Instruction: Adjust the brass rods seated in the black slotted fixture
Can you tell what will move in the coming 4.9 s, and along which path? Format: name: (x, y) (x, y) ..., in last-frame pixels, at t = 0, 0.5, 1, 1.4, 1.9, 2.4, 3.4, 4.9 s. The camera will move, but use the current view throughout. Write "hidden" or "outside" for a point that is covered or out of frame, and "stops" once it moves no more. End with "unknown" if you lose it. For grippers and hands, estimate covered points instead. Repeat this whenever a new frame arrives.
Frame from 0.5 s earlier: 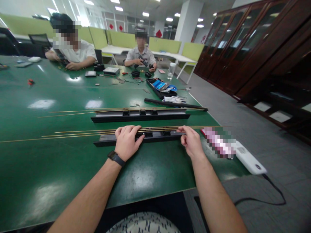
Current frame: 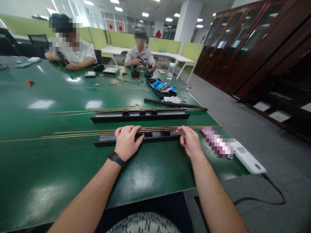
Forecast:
thin brass rod: (95, 135) (103, 134) (112, 134) (118, 133) (126, 132) (134, 131) (142, 130) (144, 130)

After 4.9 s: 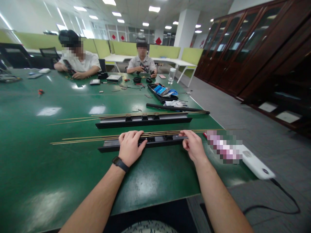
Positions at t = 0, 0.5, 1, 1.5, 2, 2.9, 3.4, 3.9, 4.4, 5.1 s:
thin brass rod: (147, 135) (147, 135) (147, 136) (150, 136) (154, 136) (158, 135) (160, 135) (164, 135) (167, 135) (167, 135)

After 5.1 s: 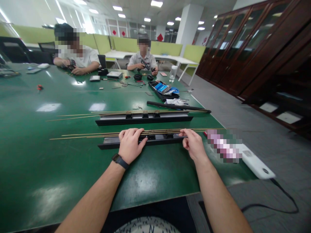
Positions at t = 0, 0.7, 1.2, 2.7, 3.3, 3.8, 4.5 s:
thin brass rod: (168, 133) (169, 133) (170, 133) (173, 133) stops

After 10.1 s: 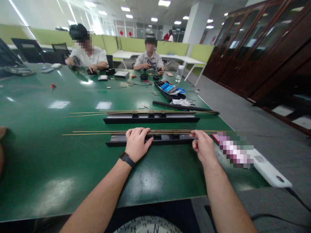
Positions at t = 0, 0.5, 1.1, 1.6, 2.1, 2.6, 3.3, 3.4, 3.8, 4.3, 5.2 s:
thin brass rod: (186, 134) (186, 134) (186, 134) (185, 134) (185, 134) (185, 134) (184, 134) (183, 134) (182, 134) (179, 134) (174, 134)

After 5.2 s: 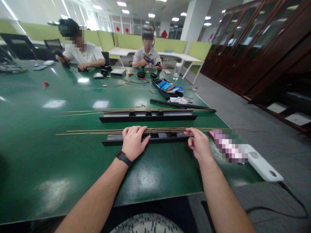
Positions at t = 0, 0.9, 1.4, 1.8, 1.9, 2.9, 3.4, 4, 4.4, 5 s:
thin brass rod: (171, 132) (165, 132) (161, 132) (160, 132) (159, 132) (154, 132) (154, 132) (151, 132) stops

